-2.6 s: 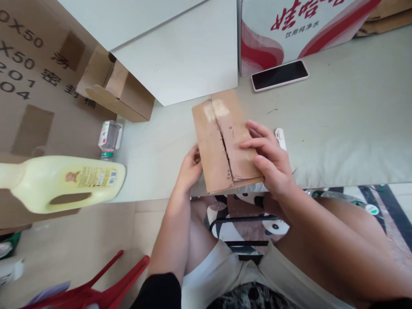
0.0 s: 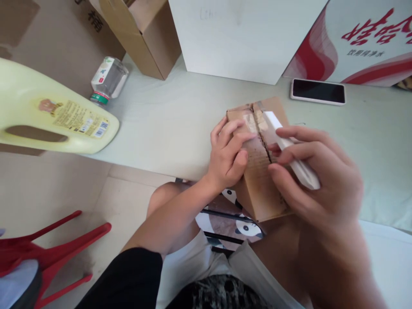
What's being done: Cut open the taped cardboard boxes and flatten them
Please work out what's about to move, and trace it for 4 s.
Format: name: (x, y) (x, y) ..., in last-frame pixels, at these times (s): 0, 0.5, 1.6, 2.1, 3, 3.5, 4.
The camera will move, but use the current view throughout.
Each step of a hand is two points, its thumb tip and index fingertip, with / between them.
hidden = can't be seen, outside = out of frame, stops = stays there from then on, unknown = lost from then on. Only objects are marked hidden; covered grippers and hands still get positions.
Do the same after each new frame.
brown cardboard box with tape patch: (263, 161) (262, 160) (262, 160) (262, 159) (262, 160) (265, 159) (256, 151)
white utility knife: (290, 150) (278, 152) (277, 155) (277, 157) (283, 164) (322, 190) (365, 132)
left hand: (245, 154)/(256, 138) (245, 153)/(256, 138) (247, 154)/(255, 138) (248, 154)/(254, 138) (247, 154)/(252, 136) (246, 152)/(253, 136) (226, 144)/(236, 128)
right hand: (271, 164)/(276, 166) (269, 163)/(271, 164) (264, 162)/(261, 166) (267, 162)/(261, 167) (273, 166)/(269, 174) (310, 178)/(303, 201) (366, 145)/(334, 151)

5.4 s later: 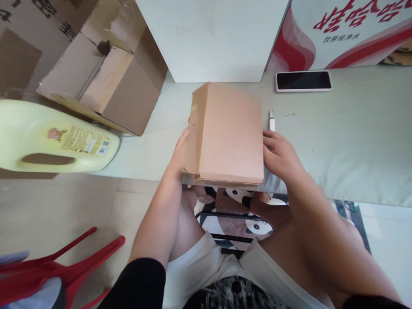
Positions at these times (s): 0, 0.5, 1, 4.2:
brown cardboard box with tape patch: (225, 136) (219, 131) (230, 118) outside
right hand: (254, 142)/(251, 148) (278, 156)/(259, 141) (251, 143)/(270, 147) outside

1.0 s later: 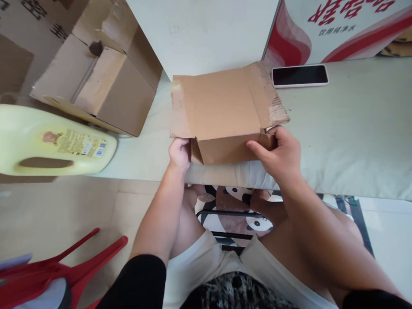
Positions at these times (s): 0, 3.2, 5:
brown cardboard box with tape patch: (227, 116) outside outside
brown cardboard box with torn flaps: (102, 90) (102, 90) (129, 75)
left hand: (183, 129)/(199, 125) (144, 116)/(153, 111) (132, 146)/(134, 151)
right hand: (246, 141)/(266, 144) outside (140, 105)/(146, 106)

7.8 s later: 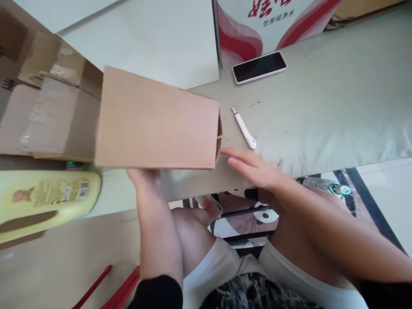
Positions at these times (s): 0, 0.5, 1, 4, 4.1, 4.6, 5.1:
brown cardboard box with torn flaps: (160, 122) (207, 116) (193, 132) (177, 129) (180, 128) (196, 124) (203, 121)
left hand: (132, 140)/(147, 136) (192, 148)/(198, 163) (170, 152)/(181, 135) (143, 146)/(152, 138) (156, 145)/(158, 139) (142, 157)/(170, 140) (155, 157)/(174, 139)
right hand: (226, 160)/(215, 152) (233, 166)/(222, 140) (244, 158)/(232, 155) (233, 151)/(227, 145) (230, 153)/(225, 148) (231, 154)/(229, 127) (227, 150)/(240, 135)

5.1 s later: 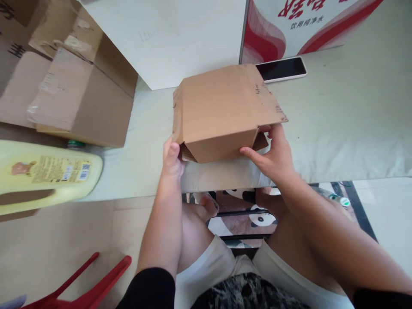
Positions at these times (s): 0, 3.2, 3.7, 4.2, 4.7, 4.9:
brown cardboard box with torn flaps: (222, 114) (231, 184) (217, 159) (206, 140) (207, 120) (208, 120)
right hand: (240, 147)/(256, 134) (256, 146)/(252, 129) unknown

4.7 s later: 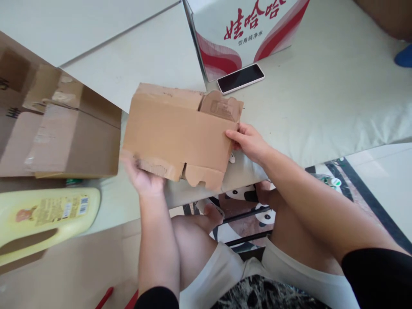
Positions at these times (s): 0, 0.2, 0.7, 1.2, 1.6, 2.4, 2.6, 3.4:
brown cardboard box with torn flaps: (182, 137) (184, 136) (309, 92) outside hidden hidden hidden hidden
brown cardboard box with taped flaps: (68, 142) (68, 142) (68, 142) (68, 142) (68, 142) (73, 150) (77, 153) (213, 153)
left hand: (130, 153)/(141, 141) (145, 152)/(149, 144) (152, 153)/(160, 148) (156, 149)/(164, 147) (150, 145)/(155, 151) (116, 168)/(120, 165) (103, 192)/(101, 193) (96, 168)/(136, 157)
right hand: (223, 132)/(227, 134) (219, 148)/(225, 148) (353, 113)/(363, 114) (398, 7)/(404, 3) (279, 76)/(282, 70) (62, 194)/(42, 193) (70, 184)/(70, 181) (216, 155)/(246, 103)

